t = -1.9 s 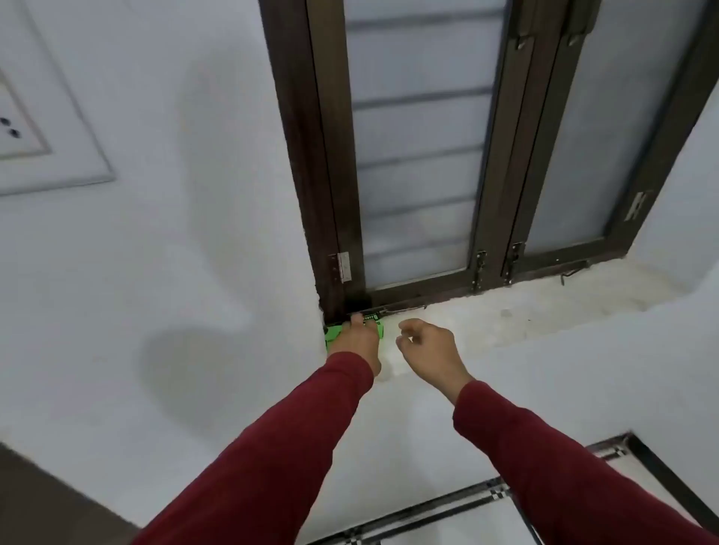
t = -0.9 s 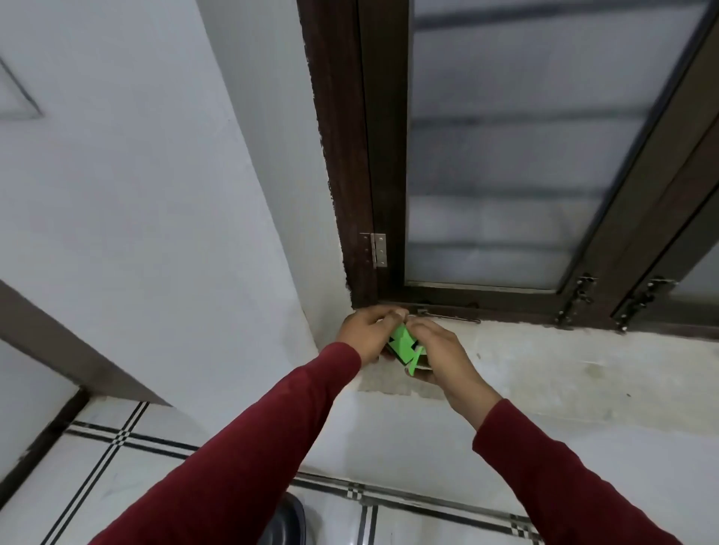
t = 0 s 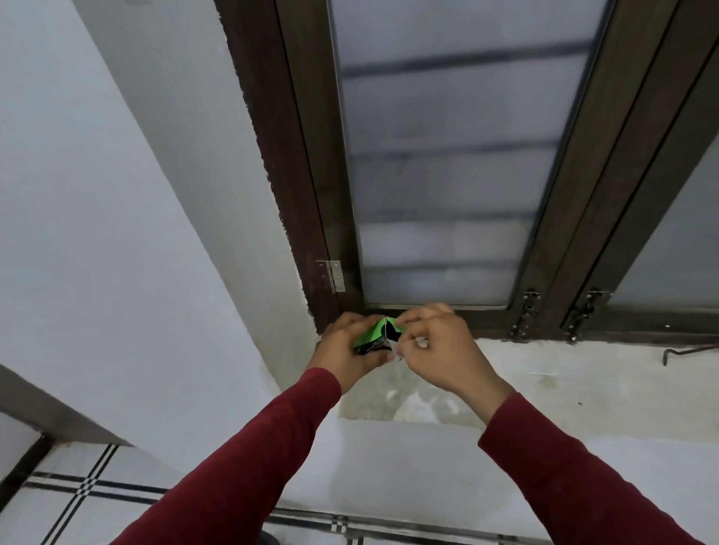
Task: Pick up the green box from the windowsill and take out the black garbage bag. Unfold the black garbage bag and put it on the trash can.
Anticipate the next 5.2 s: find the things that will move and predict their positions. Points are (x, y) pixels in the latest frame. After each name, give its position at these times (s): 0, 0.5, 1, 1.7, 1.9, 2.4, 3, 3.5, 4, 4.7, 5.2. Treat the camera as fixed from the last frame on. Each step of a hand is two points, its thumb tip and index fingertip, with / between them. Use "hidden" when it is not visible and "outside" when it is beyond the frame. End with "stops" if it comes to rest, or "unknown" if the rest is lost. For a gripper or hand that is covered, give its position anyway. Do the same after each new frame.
green cardboard box: (377, 336) (399, 321) (415, 338) (380, 361) (336, 349) stops
roll of black garbage bags: hidden hidden hidden (431, 347) (406, 354) (376, 373) (384, 371) (384, 366) (398, 363) stops
left hand: (394, 354)/(384, 316) (407, 338)/(411, 292) (410, 313)/(431, 305) (405, 337)/(393, 328) (413, 325)/(425, 347) (399, 362)/(407, 359) (391, 350)/(404, 351) (404, 376)/(413, 361) (410, 356)/(419, 355) (405, 342)/(417, 350) (425, 361)/(427, 351)
right hand: (403, 341)/(394, 352) (429, 328)/(418, 309) (443, 332)/(426, 328) (439, 360)/(436, 356) (422, 365)/(418, 362) (485, 347)/(480, 344) (467, 381)/(448, 347) (451, 367)/(470, 370) (473, 375)/(464, 378) (481, 381)/(445, 372) (435, 363)/(451, 373)

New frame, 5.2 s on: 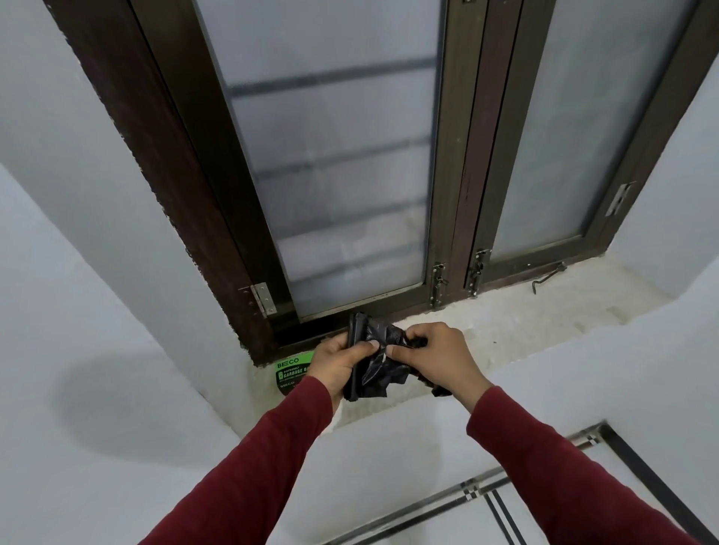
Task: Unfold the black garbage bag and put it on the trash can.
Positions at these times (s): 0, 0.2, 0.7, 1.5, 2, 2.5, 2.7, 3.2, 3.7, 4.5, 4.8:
roll of black garbage bags: (354, 357) (356, 360) (350, 360) (358, 353) (345, 360) (339, 363) (339, 363) (352, 361) (362, 342) (346, 342) (348, 329)
black garbage bag: (389, 360) (391, 358) (390, 360) (393, 354) (383, 353) (419, 353) (422, 355) (408, 342) stops
left hand: (377, 350)/(375, 341) (380, 353)/(377, 342) (373, 353)/(374, 337) (383, 370)/(380, 348) (374, 372)/(370, 351) (355, 352)/(355, 349) (351, 348)/(353, 349) (364, 347)/(353, 342) (353, 323)/(345, 323) (337, 357)/(334, 337) (337, 354)/(341, 325)
right hand: (387, 348)/(402, 351) (390, 346)/(407, 354) (388, 337)/(394, 351) (401, 353)/(393, 354) (391, 350)/(385, 348) (425, 359)/(419, 347) (414, 340)/(411, 328) (430, 342)/(408, 334) (377, 350)/(370, 332) (370, 352)/(358, 336) (355, 339)/(346, 324)

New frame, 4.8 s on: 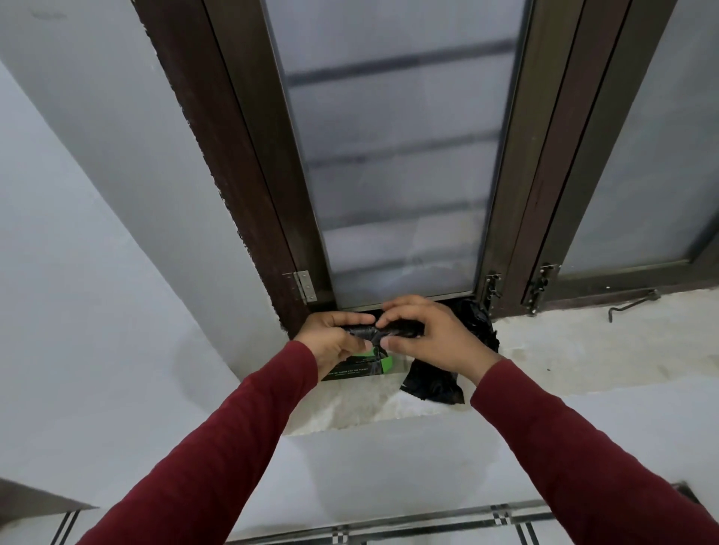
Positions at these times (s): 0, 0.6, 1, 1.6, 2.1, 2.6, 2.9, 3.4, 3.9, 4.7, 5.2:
green cardboard box: (359, 366) (376, 359) (381, 357) (344, 356) (333, 352) (331, 355) (324, 350) (322, 341) (334, 356) (330, 357) (320, 366)
roll of black garbage bags: (380, 330) (408, 333) (421, 337) (377, 322) hidden hidden hidden hidden hidden hidden hidden
black garbage bag: (447, 369) (447, 369) (447, 369) (447, 369) (447, 369) (447, 369) (447, 369) (447, 369) (447, 369) (447, 369) (454, 346)
left hand: (366, 354)/(374, 325) (371, 354)/(378, 341) (386, 337)/(379, 343) (365, 349)/(352, 316) (339, 350)/(331, 332) (327, 347)/(325, 335) (342, 359)/(328, 336) (339, 350)/(326, 323) (335, 327)/(325, 321) (296, 357)/(303, 354) (382, 371)/(391, 359)
right hand: (385, 342)/(378, 325) (435, 343)/(422, 328) (445, 338)/(433, 329) (387, 316)/(382, 307) (358, 320)/(362, 298) (325, 328)/(325, 331) (326, 330)/(329, 332) (338, 339)/(324, 315) (355, 357)/(353, 321) (344, 357)/(352, 345) (425, 383)/(412, 378)

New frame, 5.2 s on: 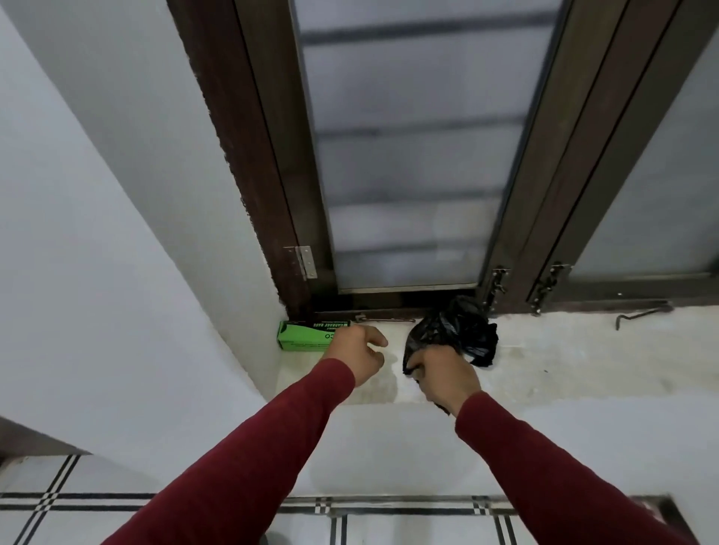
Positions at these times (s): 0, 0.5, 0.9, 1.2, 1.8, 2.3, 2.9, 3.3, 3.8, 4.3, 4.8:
black garbage bag: (452, 337) (430, 376) (380, 476) outside outside hidden hidden hidden hidden hidden hidden
left hand: (376, 355)/(386, 344) (411, 316)/(412, 328) (400, 426)/(406, 414) (351, 455)/(349, 453) outside unknown
right hand: (418, 371)/(406, 365) (492, 291)/(442, 305) (426, 364)/(417, 356) (334, 531)/(338, 492) outside outside outside unknown

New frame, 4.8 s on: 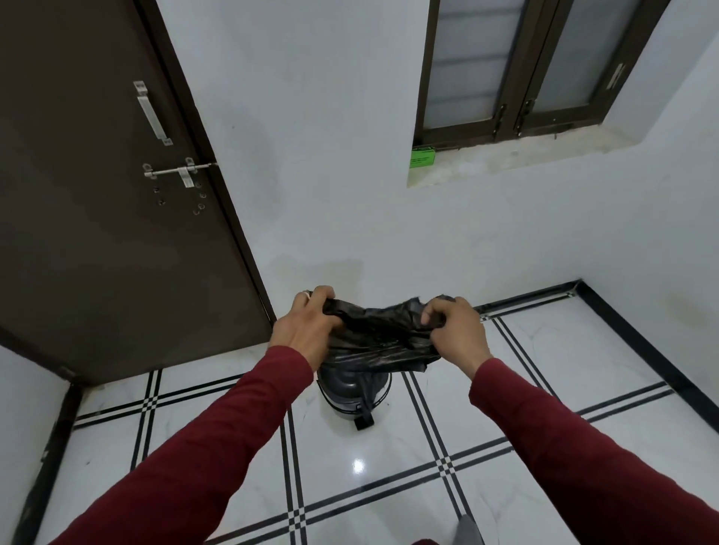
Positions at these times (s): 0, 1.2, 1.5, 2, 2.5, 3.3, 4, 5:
black garbage bag: (382, 335) (370, 380) (365, 351) (356, 342) (335, 371) (329, 338) (347, 330) (348, 369)
left hand: (325, 333)/(342, 331) (308, 364)/(301, 341) (313, 394)/(312, 347) (297, 384)/(294, 338) (275, 381)/(261, 342) (277, 335)/(270, 301) (315, 351)/(307, 314) (328, 368)/(321, 356)
right hand: (443, 336)/(424, 325) (424, 362)/(420, 345) (420, 386)/(413, 367) (416, 378)/(401, 353) (396, 369)/(384, 344) (382, 328)/(365, 321) (380, 319)/(366, 311) (362, 362)/(360, 356)

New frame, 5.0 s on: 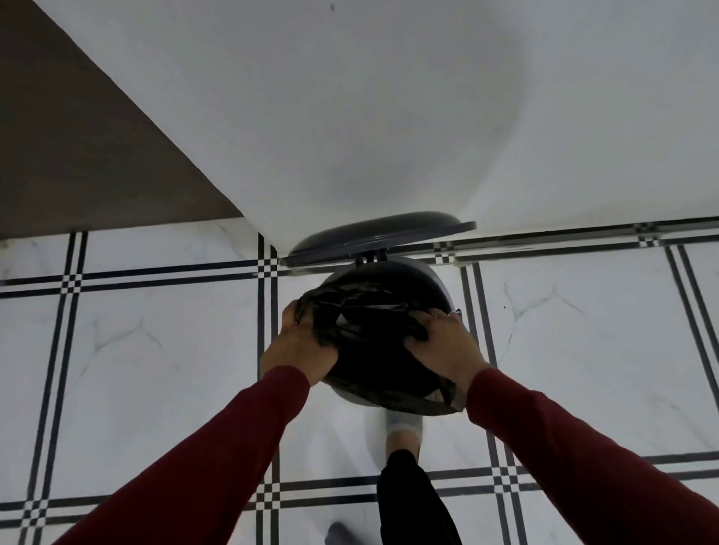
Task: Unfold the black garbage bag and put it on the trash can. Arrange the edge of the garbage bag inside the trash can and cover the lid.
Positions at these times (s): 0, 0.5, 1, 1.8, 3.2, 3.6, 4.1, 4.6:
black garbage bag: (376, 346) (379, 306) (382, 305) (378, 322) (375, 334) (382, 330) (386, 327) (386, 319)
left hand: (330, 343)/(321, 303) (312, 310)/(318, 274) (304, 329)/(312, 306) (328, 371)/(308, 337) (316, 341)/(319, 346) (310, 339)/(311, 336) (326, 304)/(318, 288) (325, 306)/(332, 302)
right hand: (410, 337)/(409, 313) (434, 275)/(428, 254) (450, 294)/(457, 285) (464, 350)/(458, 343) (424, 285)/(419, 285) (427, 259)/(426, 264) (431, 259)/(429, 265) (377, 338)/(381, 341)

